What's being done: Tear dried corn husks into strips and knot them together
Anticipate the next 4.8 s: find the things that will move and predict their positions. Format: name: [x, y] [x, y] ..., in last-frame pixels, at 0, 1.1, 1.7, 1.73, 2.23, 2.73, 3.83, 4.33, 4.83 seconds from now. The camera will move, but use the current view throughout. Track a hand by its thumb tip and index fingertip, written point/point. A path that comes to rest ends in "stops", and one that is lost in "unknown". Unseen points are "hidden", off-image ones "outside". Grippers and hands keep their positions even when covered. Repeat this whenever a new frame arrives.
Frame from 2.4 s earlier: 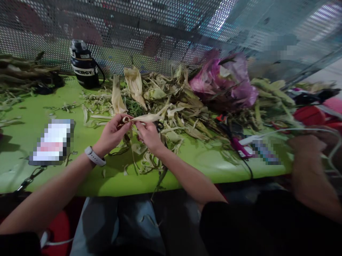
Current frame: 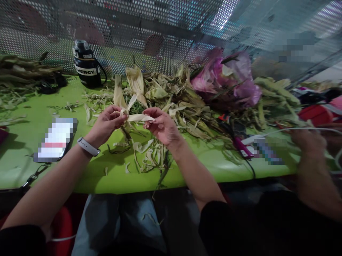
knotted corn husk strips: [130, 116] [134, 121] [135, 122] [135, 122] [134, 123] [138, 127] [142, 135] [138, 129] [135, 126]
left hand: [129, 118]/[122, 114] [134, 125]/[127, 121] [135, 127]/[126, 120] [136, 127]/[126, 120] [137, 127]/[128, 120] [138, 134]/[135, 127] [146, 141]/[146, 146] [144, 131]/[139, 139] [143, 130]/[135, 138]
right hand: [150, 117]/[145, 113] [140, 120]/[141, 120] [137, 126]/[140, 127] [136, 126]/[140, 127] [136, 123]/[142, 118] [137, 122]/[140, 124] [139, 119]/[139, 120] [138, 119]/[149, 128] [149, 112]/[153, 116]

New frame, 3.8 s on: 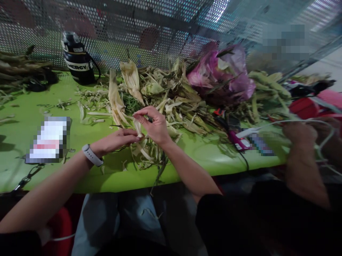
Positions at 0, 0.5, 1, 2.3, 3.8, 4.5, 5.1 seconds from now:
knotted corn husk strips: [138, 132] [134, 126] [130, 124] [118, 110] [130, 127] [137, 140] [135, 132]
left hand: [142, 139]/[142, 143] [140, 128]/[135, 137] [139, 127]/[131, 136] [126, 114]/[128, 114] [140, 137]/[135, 140] [146, 148]/[134, 156] [140, 128]/[138, 144]
right hand: [135, 116]/[134, 117] [133, 117]/[145, 125] [144, 108]/[149, 112] [131, 125]/[134, 126] [129, 125]/[128, 126] [127, 125]/[126, 126] [135, 115]/[143, 122]

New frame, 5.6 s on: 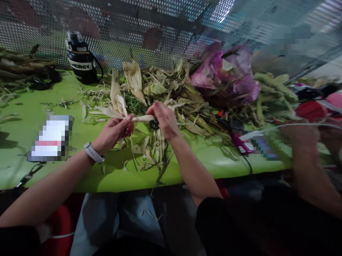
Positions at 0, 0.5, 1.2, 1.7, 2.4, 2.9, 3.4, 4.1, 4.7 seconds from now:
knotted corn husk strips: [128, 117] [126, 120] [126, 117] [134, 120] [129, 128] [137, 133] [133, 124] [133, 126] [125, 114]
left hand: [133, 116]/[134, 124] [133, 122]/[133, 124] [129, 115]/[128, 124] [139, 125]/[139, 131] [142, 136]/[139, 138] [142, 136]/[136, 143] [136, 121]/[132, 127] [137, 126]/[135, 131] [130, 115]/[127, 116]
right hand: [152, 105]/[149, 118] [137, 116]/[144, 126] [143, 110]/[148, 119] [138, 114]/[135, 118] [129, 126]/[127, 124] [134, 119]/[135, 121] [135, 122]/[141, 131] [136, 124]/[141, 130] [124, 131]/[127, 132]

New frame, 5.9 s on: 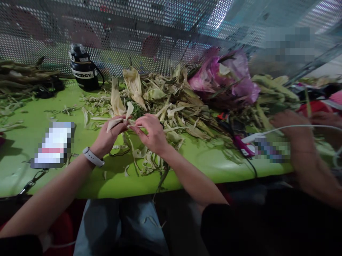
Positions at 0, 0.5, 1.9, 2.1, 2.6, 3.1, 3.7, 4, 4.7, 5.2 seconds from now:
knotted corn husk strips: [126, 120] [129, 123] [132, 124] [132, 123] [124, 118] [133, 124] [132, 120] [129, 119] [127, 125] [129, 125]
left hand: [129, 122]/[130, 118] [128, 125]/[128, 124] [135, 129]/[135, 125] [135, 128]/[135, 126] [127, 121]/[126, 118] [132, 128]/[133, 129] [133, 126]/[131, 121] [130, 122]/[126, 119] unknown
right hand: [131, 128]/[133, 129] [134, 124]/[138, 125] [135, 122]/[139, 123] [134, 123]/[138, 123] [133, 127]/[134, 128] [134, 123]/[138, 125] [134, 120]/[137, 124] [133, 126]/[137, 124] [134, 129]/[132, 129] [133, 125]/[135, 127]

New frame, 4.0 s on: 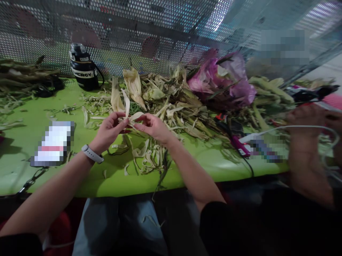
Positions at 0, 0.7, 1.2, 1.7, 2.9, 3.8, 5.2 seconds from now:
knotted corn husk strips: [129, 118] [127, 124] [129, 124] [129, 120] [131, 124] stops
right hand: [134, 125]/[137, 123] [134, 128]/[132, 128] [133, 124]/[135, 126] [135, 120]/[141, 112] [134, 120]/[137, 123] [134, 127]/[135, 123] [135, 127]/[133, 125]

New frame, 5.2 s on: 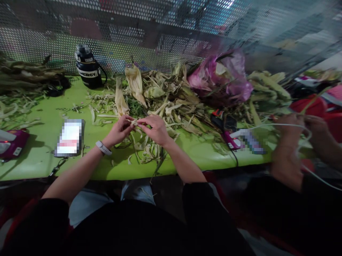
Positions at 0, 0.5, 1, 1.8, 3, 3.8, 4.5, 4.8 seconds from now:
knotted corn husk strips: [134, 123] [137, 125] [135, 125] [143, 143] [136, 129] [129, 119] [129, 117] [128, 120]
left hand: [136, 127]/[134, 122] [137, 134]/[139, 121] [139, 134]/[136, 123] [143, 147]/[141, 150] [142, 132]/[137, 136] [134, 124]/[133, 125] [133, 122]/[137, 120] [135, 122]/[138, 120]
right hand: [138, 125]/[136, 124] [138, 127]/[138, 122] [137, 124]/[136, 124] [136, 125]/[135, 126] [140, 118]/[142, 123] [137, 122]/[140, 128] [129, 133]/[128, 133] [129, 140]/[131, 141]

